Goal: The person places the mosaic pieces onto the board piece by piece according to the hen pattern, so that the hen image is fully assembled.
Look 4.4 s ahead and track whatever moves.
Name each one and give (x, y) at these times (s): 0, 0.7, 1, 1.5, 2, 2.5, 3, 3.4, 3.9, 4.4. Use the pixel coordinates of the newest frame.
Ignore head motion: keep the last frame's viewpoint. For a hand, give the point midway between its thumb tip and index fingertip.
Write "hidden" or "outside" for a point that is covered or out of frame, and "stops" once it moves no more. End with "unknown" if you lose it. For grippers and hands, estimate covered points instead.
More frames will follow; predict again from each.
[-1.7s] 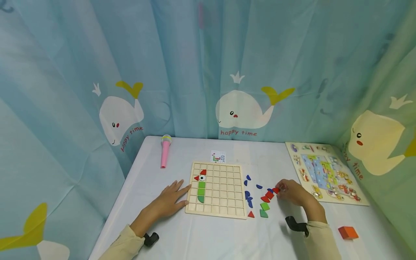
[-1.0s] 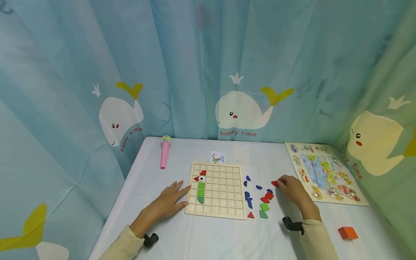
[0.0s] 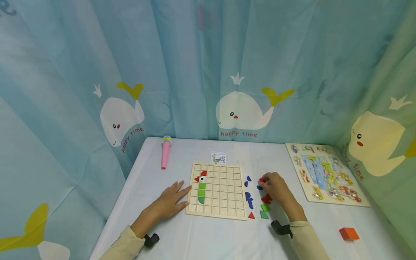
red quarter-circle mosaic piece: (262, 181) (211, 192) stops
red square mosaic piece: (268, 196) (268, 196) (268, 196) (268, 196) (268, 196) (270, 194) (272, 192) (268, 191) (266, 190) (254, 186)
right hand: (268, 183) (217, 196) (217, 196) (216, 195) (224, 194) (267, 191) (279, 193) (276, 193) (274, 192) (263, 187)

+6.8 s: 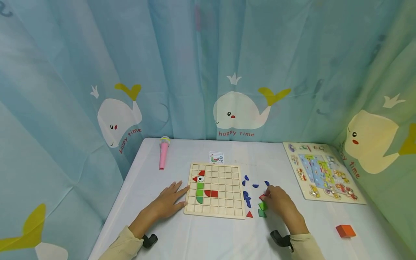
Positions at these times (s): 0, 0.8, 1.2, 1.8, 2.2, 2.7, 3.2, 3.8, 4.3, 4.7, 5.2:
red quarter-circle mosaic piece: (263, 197) (257, 193) (255, 189) (227, 192) (222, 194) stops
light green square mosaic piece: (263, 206) (263, 206) (263, 206) (263, 206) (263, 206) (263, 206) (262, 202) (261, 198) (257, 196) (248, 193) (215, 198)
right hand: (273, 197) (263, 195) (261, 191) (233, 195) (229, 197) (230, 196) (252, 196) (266, 199) (265, 198) (256, 195) (224, 199)

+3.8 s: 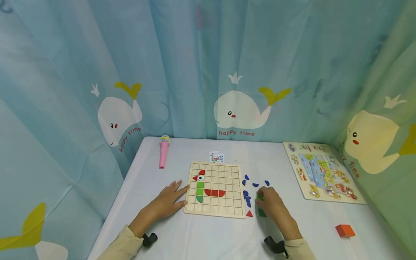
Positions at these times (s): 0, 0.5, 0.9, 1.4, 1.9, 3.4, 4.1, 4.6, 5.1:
light green square mosaic piece: (261, 198) (257, 196) (248, 192) (215, 197) (207, 199) stops
dark green quarter-circle mosaic piece: (262, 213) (262, 213) (262, 213) (262, 213) (262, 213) (263, 209) (259, 205) (227, 201) (214, 200)
right hand: (266, 199) (265, 198) (256, 194) (224, 198) (215, 201) (268, 211) (264, 206) (235, 202) (223, 203)

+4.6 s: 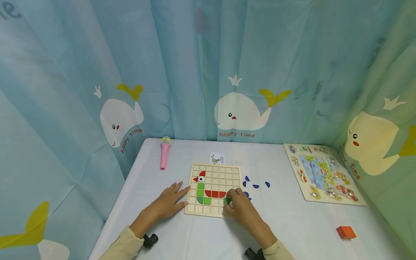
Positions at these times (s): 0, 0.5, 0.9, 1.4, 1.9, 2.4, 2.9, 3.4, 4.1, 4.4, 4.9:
dark green quarter-circle mosaic piece: (228, 201) (215, 201) stops
red triangle mosaic piece: (250, 215) (250, 215) (250, 215) (250, 215) (250, 215) (250, 215) (250, 215) (251, 215) (228, 206) (210, 206) (207, 209)
right hand: (235, 203) (223, 204) (222, 204) (221, 204) (223, 204) (225, 203) (255, 213) (258, 217) (236, 207) (218, 208) (214, 212)

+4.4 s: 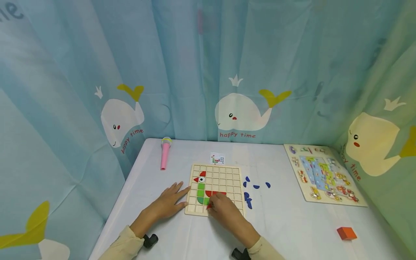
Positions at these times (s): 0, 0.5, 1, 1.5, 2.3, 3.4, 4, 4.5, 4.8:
right hand: (218, 209) (214, 212) (214, 212) (214, 210) (254, 180) (260, 186) (259, 185) stops

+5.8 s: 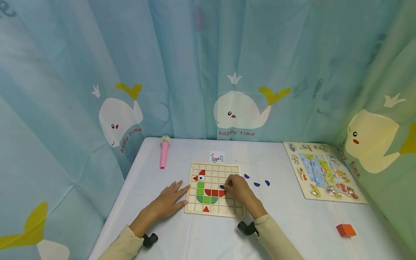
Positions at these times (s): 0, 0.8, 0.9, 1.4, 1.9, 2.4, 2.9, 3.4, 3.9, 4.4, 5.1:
right hand: (234, 187) (228, 186) (229, 186) (231, 187) (230, 187) (230, 188) (230, 188) (230, 187) (247, 176) (256, 174) (254, 176)

